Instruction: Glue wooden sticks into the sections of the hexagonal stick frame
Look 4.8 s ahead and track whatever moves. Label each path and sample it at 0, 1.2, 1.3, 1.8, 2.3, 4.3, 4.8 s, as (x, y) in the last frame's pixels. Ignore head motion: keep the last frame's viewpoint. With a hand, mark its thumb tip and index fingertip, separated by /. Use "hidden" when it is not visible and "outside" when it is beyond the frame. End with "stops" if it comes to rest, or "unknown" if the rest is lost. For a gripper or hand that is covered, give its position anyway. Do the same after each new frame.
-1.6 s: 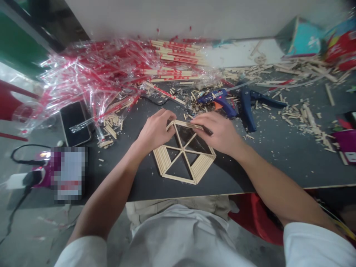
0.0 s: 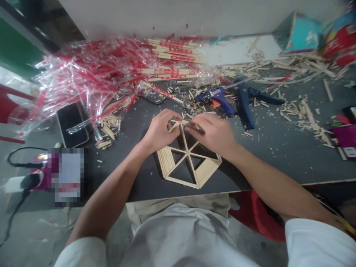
long wooden chopstick: (164, 93) (164, 93) (164, 93) (161, 95) (127, 48) (150, 87) (155, 88)
long wooden chopstick: (164, 94) (164, 94) (164, 94) (161, 96) (126, 49) (148, 87) (153, 88)
clear and red chopstick wrapper: (167, 95) (167, 95) (167, 95) (165, 98) (136, 60) (150, 98) (154, 99)
left hand: (174, 127)/(180, 122) (155, 108)/(159, 104) (158, 106)/(163, 101) (167, 101)/(174, 102) (137, 35)/(123, 42) (152, 93)/(145, 96) (159, 94)/(152, 97)
right hand: (188, 126)/(191, 126) (221, 105)/(216, 100) stops

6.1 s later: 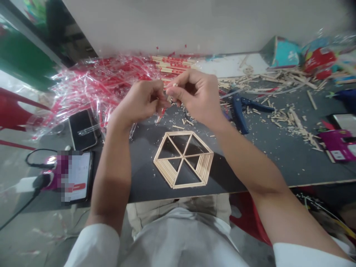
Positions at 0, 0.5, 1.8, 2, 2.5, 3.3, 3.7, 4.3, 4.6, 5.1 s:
long wooden chopstick: (166, 100) (171, 99) hidden hidden hidden (194, 83) (175, 111) (181, 123) stops
long wooden chopstick: (165, 100) (170, 98) hidden hidden hidden (192, 82) (174, 110) (180, 122) stops

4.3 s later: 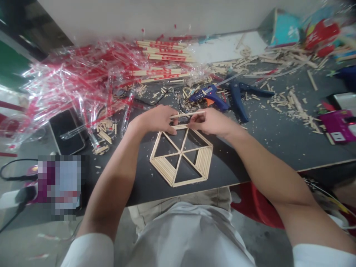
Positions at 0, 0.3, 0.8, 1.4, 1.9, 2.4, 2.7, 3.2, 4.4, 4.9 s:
long wooden chopstick: (176, 116) (175, 117) (173, 116) (168, 112) (161, 118) (169, 116) (164, 122) (156, 122) hidden (153, 124)
long wooden chopstick: (175, 116) (174, 116) (172, 116) (167, 111) (159, 117) (168, 115) (163, 122) (154, 120) hidden (152, 123)
left hand: (175, 134)/(174, 128) (175, 134)/(174, 127) (176, 129)/(172, 127) (172, 118)/(164, 123) (166, 123)/(158, 127) (178, 129)/(167, 133) (174, 132)/(164, 132) (163, 132)/(154, 133) unknown
right hand: (184, 131)/(192, 128) (187, 129)/(193, 128) (188, 130)/(194, 128) (191, 115)/(195, 121) (194, 133)/(196, 131) (185, 118)/(186, 113) (187, 118)/(187, 118) (186, 125)/(190, 126) stops

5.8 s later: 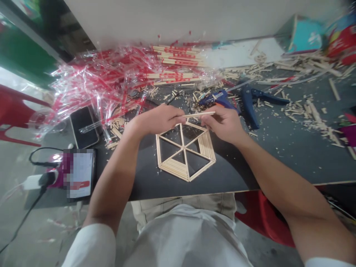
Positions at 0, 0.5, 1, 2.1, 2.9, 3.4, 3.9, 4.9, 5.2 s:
hexagonal stick frame: (184, 147) (184, 147) (183, 147) (182, 158) (184, 151) stops
long wooden chopstick: (186, 116) (203, 103) (213, 114) (208, 113) (206, 112) (205, 115) (207, 115) (199, 128) (199, 129)
long wooden chopstick: (178, 117) (169, 115) (174, 121) (175, 125) (167, 120) (181, 119) (181, 119) (170, 113) (147, 117)
left hand: (184, 119)/(176, 128) (177, 118)/(171, 123) (173, 126)/(180, 119) (173, 137)/(176, 130) (169, 129)/(165, 126) (183, 123)/(182, 126) (178, 119)/(180, 120) (177, 117)/(169, 126) (158, 119)/(147, 128)
right hand: (200, 117)/(201, 122) (224, 93)/(221, 101) (232, 88)/(229, 101) (228, 92)/(230, 101) (220, 97)/(222, 105) (229, 89)/(228, 100) (234, 87)/(229, 101) (204, 130)/(202, 131) (206, 131)/(206, 132)

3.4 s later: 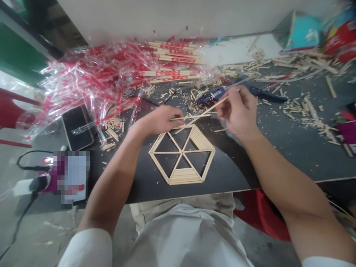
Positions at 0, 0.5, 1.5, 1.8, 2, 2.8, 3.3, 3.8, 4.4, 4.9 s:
long wooden chopstick: (204, 114) (205, 114) (198, 128) stops
long wooden chopstick: (179, 119) (178, 119) (168, 112) (144, 117) (147, 126) (151, 123) stops
left hand: (181, 123)/(180, 125) (176, 119)/(178, 120) (175, 117)/(166, 126) (155, 119)/(144, 129) (154, 121)/(139, 126) (169, 129)/(164, 132) (169, 128)/(165, 132) (169, 127)/(169, 131) stops
right hand: (228, 87)/(227, 99) (233, 85)/(227, 100) (202, 130)/(201, 131) (205, 130)/(205, 131) (204, 131)/(204, 132) (203, 132)/(203, 131) (199, 131)/(202, 132) stops

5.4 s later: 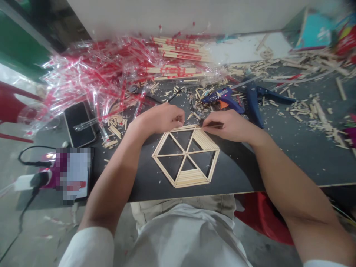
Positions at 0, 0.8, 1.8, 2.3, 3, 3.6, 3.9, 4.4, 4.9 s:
left hand: (178, 124)/(178, 127) (182, 127)/(183, 131) (180, 127)/(178, 128) (180, 128)/(179, 128) (184, 127)/(184, 129) (183, 132)/(187, 131) (181, 132)/(186, 129) (183, 131)/(188, 129) (185, 132)/(188, 129)
right hand: (203, 129)/(204, 131) (205, 128)/(201, 130) (202, 128)/(200, 131) (200, 129)/(199, 130) (198, 128)/(199, 129) (195, 126)/(190, 129) stops

